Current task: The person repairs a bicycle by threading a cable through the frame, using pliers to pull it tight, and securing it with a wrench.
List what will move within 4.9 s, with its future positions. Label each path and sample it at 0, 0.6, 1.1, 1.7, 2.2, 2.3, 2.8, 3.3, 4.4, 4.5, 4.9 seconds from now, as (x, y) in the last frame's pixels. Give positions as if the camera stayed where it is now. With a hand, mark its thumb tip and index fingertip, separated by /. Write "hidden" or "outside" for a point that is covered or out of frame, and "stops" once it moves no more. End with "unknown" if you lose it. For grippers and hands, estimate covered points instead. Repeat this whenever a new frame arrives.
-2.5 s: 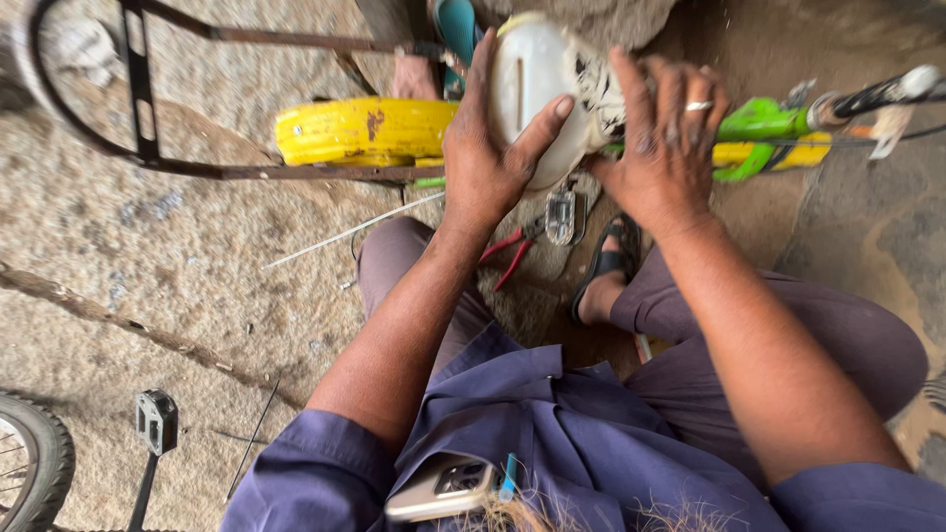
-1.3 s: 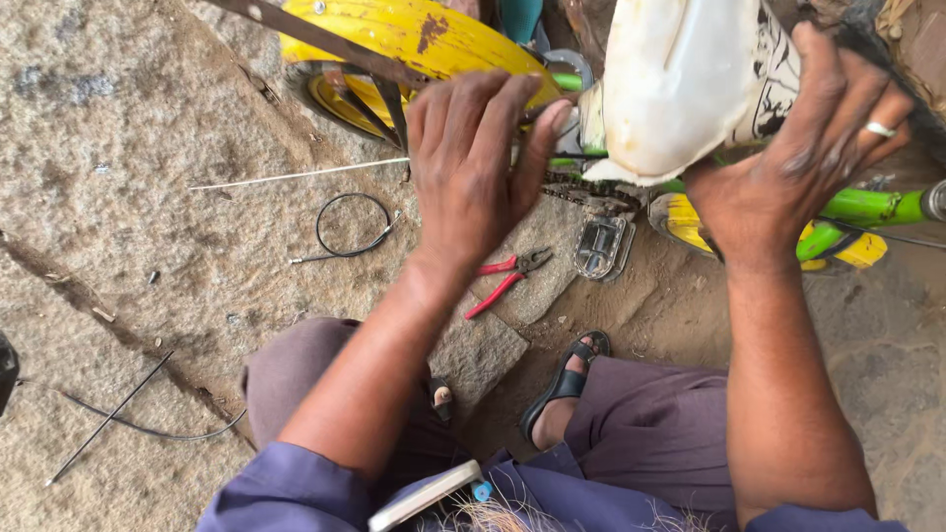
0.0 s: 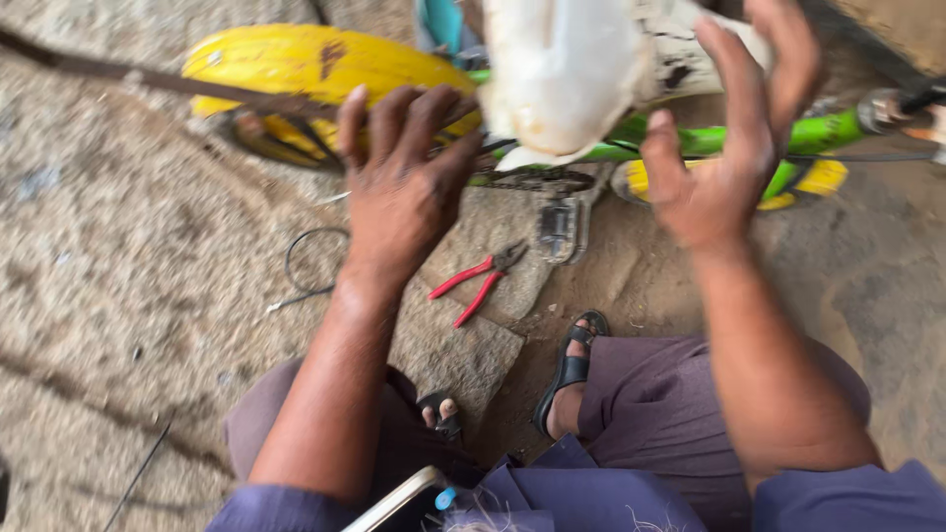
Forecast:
small green and yellow bicycle: (554, 126) (587, 125) (596, 130) (587, 135) (620, 115) (618, 116) (608, 130) (588, 131) (556, 152) (552, 146) (560, 133)
thin silver brake cable: (334, 198) (334, 198) (334, 198) (334, 198) (334, 198) (334, 198) (334, 198) (334, 198) (349, 213) (339, 224) (331, 206)
left hand: (469, 160)/(472, 140) (469, 156)/(474, 135) (478, 162)/(470, 152) (482, 167)/(484, 151) (501, 158)/(482, 155) (498, 158)/(479, 155) (497, 170)/(494, 170) (493, 162)/(504, 152) (505, 208)/(507, 184) (504, 206)/(506, 184) (496, 159)/(506, 130)
right hand: (643, 116)/(704, 48) (768, 139)/(737, 145) (838, 163)/(825, 161) (844, 171)/(823, 166) (828, 183)/(817, 182) (829, 181)/(821, 178) (897, 186)/(870, 177) (628, 178)/(618, 181) (563, 213)/(569, 177) (570, 205)/(563, 177) (574, 132)/(558, 124)

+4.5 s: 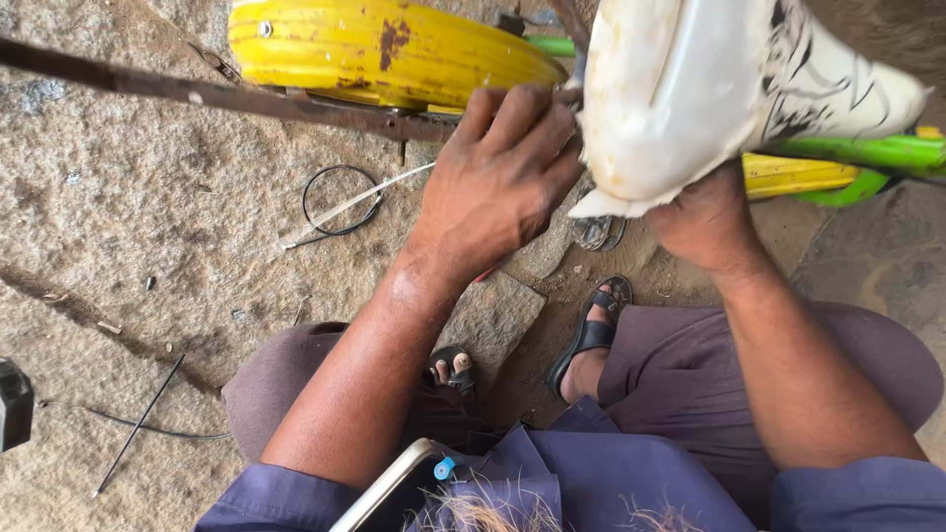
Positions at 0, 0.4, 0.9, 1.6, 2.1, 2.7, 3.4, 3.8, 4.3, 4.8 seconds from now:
small green and yellow bicycle: (650, 111) (678, 95) (678, 95) (677, 109) (657, 38) (676, 55) stops
thin silver brake cable: (377, 188) (373, 167) (400, 197) (409, 182) (588, 101) (661, 155) (926, 144) (867, 196) (862, 77) (854, 59)
left hand: (556, 174)/(560, 148) (556, 118)/(574, 84) (573, 202)/(600, 172) (577, 178)/(571, 162) (555, 133)/(563, 103) (563, 150)/(570, 127) (636, 177)/(664, 158) (666, 141)/(671, 110) (609, 95)/(633, 27) (607, 93)/(637, 29)
right hand: (626, 177)/(624, 145) (642, 91)/(624, 80) (637, 181)/(635, 150) (698, 190)/(703, 93) outside/(725, 4) (760, 168)/(772, 144) (722, 176)/(779, 112) (721, 176)/(749, 122) (782, 50)/(748, 47) (802, 46)/(768, 36)

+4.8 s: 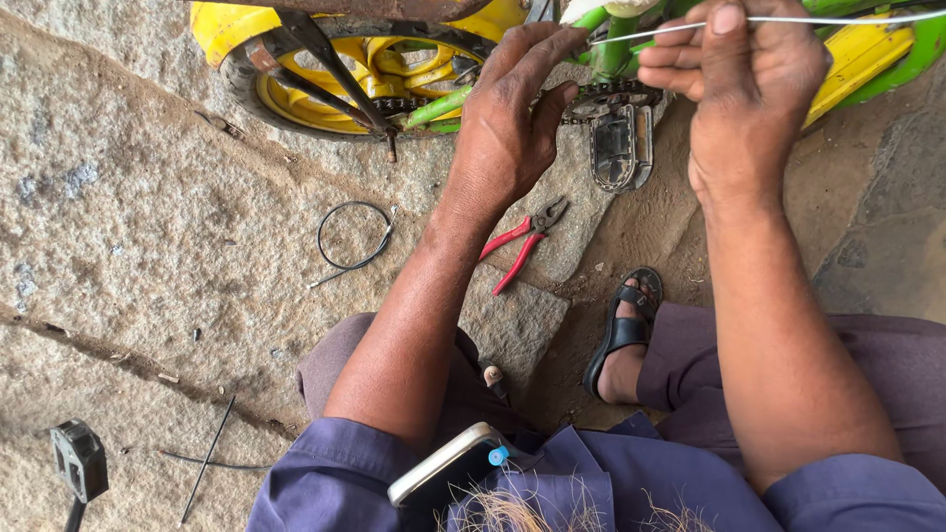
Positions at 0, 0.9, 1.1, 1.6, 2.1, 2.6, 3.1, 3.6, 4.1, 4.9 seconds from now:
small green and yellow bicycle: (618, 41) (618, 41) (618, 41) (618, 41) (618, 41) (619, 54) (598, 63) (592, 63) (588, 67) (573, 52)
thin silver brake cable: (746, 19) (525, 94) (522, 89) (623, 35) (591, 60) (551, 66) (493, 134) (436, 200) hidden hidden
left hand: (569, 92)/(580, 31) (439, 137)/(433, 141) (391, 184)/(385, 161) (552, 107)/(520, 79) (489, 126)/(494, 115) (522, 97)/(536, 89) (567, 84)/(572, 52) (561, 71)/(570, 42) (559, 64)/(552, 42) (563, 49)/(537, 32)
right hand: (729, 18)/(703, 16) (639, 50)/(642, 33) (707, 23)/outside (660, 68)/(655, 45) (668, 69)/(666, 50) (589, 45)/(585, 31) (608, 48)/(609, 27) (602, 50)/(609, 43) (590, 58)/(611, 38) outside/(945, 63)

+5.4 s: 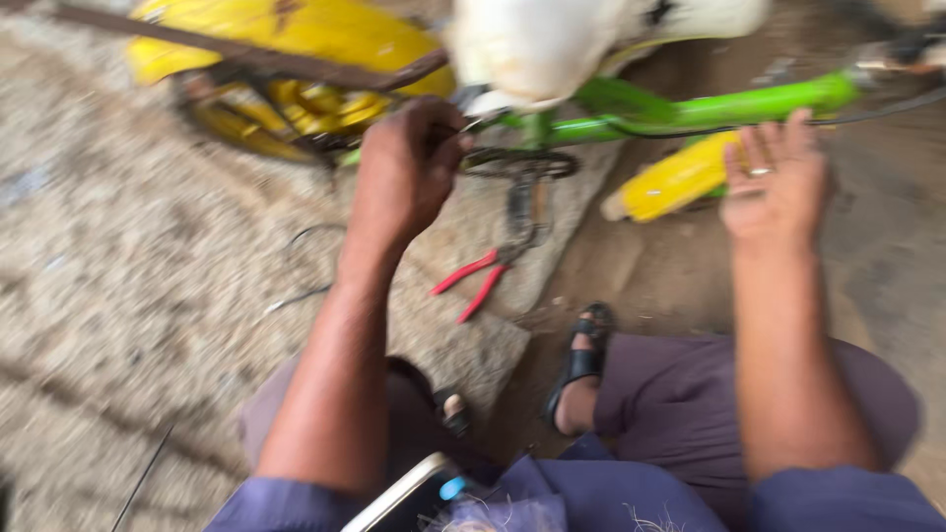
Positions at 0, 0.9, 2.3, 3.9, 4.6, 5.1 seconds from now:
small green and yellow bicycle: (540, 111) (540, 111) (540, 111) (540, 111) (526, 98) (531, 85)
thin silver brake cable: (480, 121) (413, 151) (356, 277) hidden hidden hidden
left hand: (468, 140)/(457, 128) (396, 131)/(386, 138) (445, 136)/(404, 120) (419, 146)/(389, 133) (420, 151)/(384, 139) (403, 138)/(373, 131)
right hand: (809, 114)/(788, 114) (497, 171)/(494, 152) (472, 100)/(472, 84) (640, 105)/(672, 66) (621, 105)/(639, 89) unknown

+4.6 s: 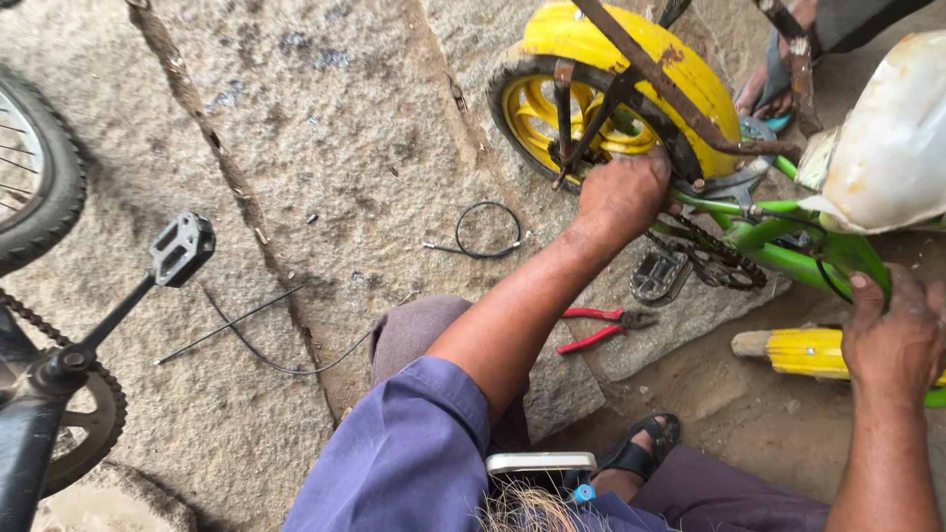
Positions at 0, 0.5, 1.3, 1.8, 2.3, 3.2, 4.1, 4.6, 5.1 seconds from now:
small green and yellow bicycle: (783, 222) (782, 214) (780, 204) (777, 210) (768, 212) (752, 234) (773, 242) (771, 252) (784, 267)
thin silver brake cable: hidden hidden hidden hidden hidden hidden (676, 206) (666, 237) (619, 210)
left hand: (674, 200)/(652, 171) (670, 181)/(648, 160) (679, 192)/(650, 159) (675, 194)/(648, 160) (672, 198)/(643, 160) (661, 207)/(637, 161) (654, 228)/(640, 160) (653, 215)/(648, 159) (695, 195)/(658, 181)

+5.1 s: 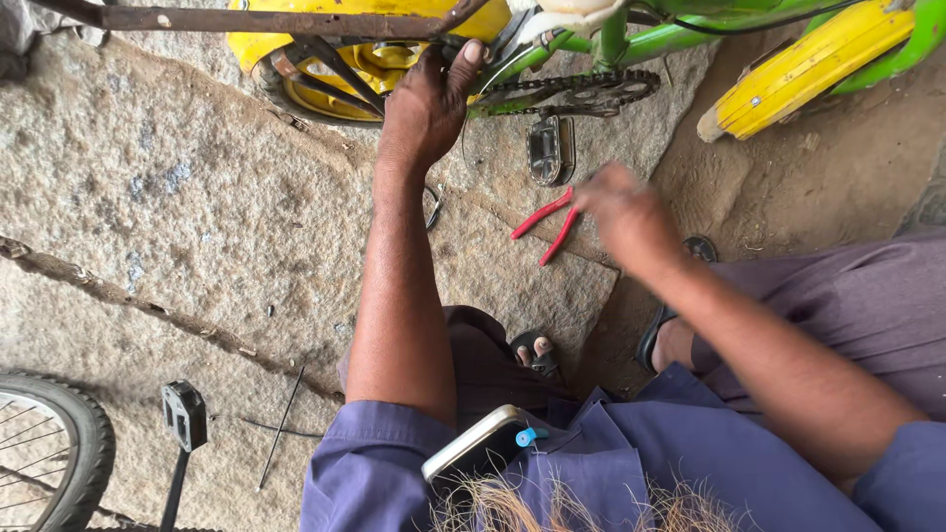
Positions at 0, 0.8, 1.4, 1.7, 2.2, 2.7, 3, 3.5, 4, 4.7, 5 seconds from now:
thin silver brake cable: (480, 96) (547, 111) (542, 113) (545, 109) (543, 110) (540, 109) (537, 109) (534, 107) (517, 100) (522, 94) (547, 77)
left hand: (473, 49)/(457, 56) (472, 48)/(448, 53) (475, 50)/(450, 54) (471, 49)/(448, 59) (470, 49)/(448, 55) (469, 48)/(445, 56) (467, 46)/(444, 53) (457, 44)/(445, 52) (458, 39)/(437, 35) (459, 68)/(452, 35) (459, 71)/(454, 57)
right hand: (594, 203)/(581, 202) (550, 54)/(542, 44) (530, 59)/(527, 50) (537, 58)/(537, 48) (535, 57)/(533, 47) (535, 56)/(533, 45) (531, 53)/(529, 45) (518, 53)/(513, 45) (492, 55)/(493, 43) (480, 61)/(480, 45) (487, 66)/(494, 51)

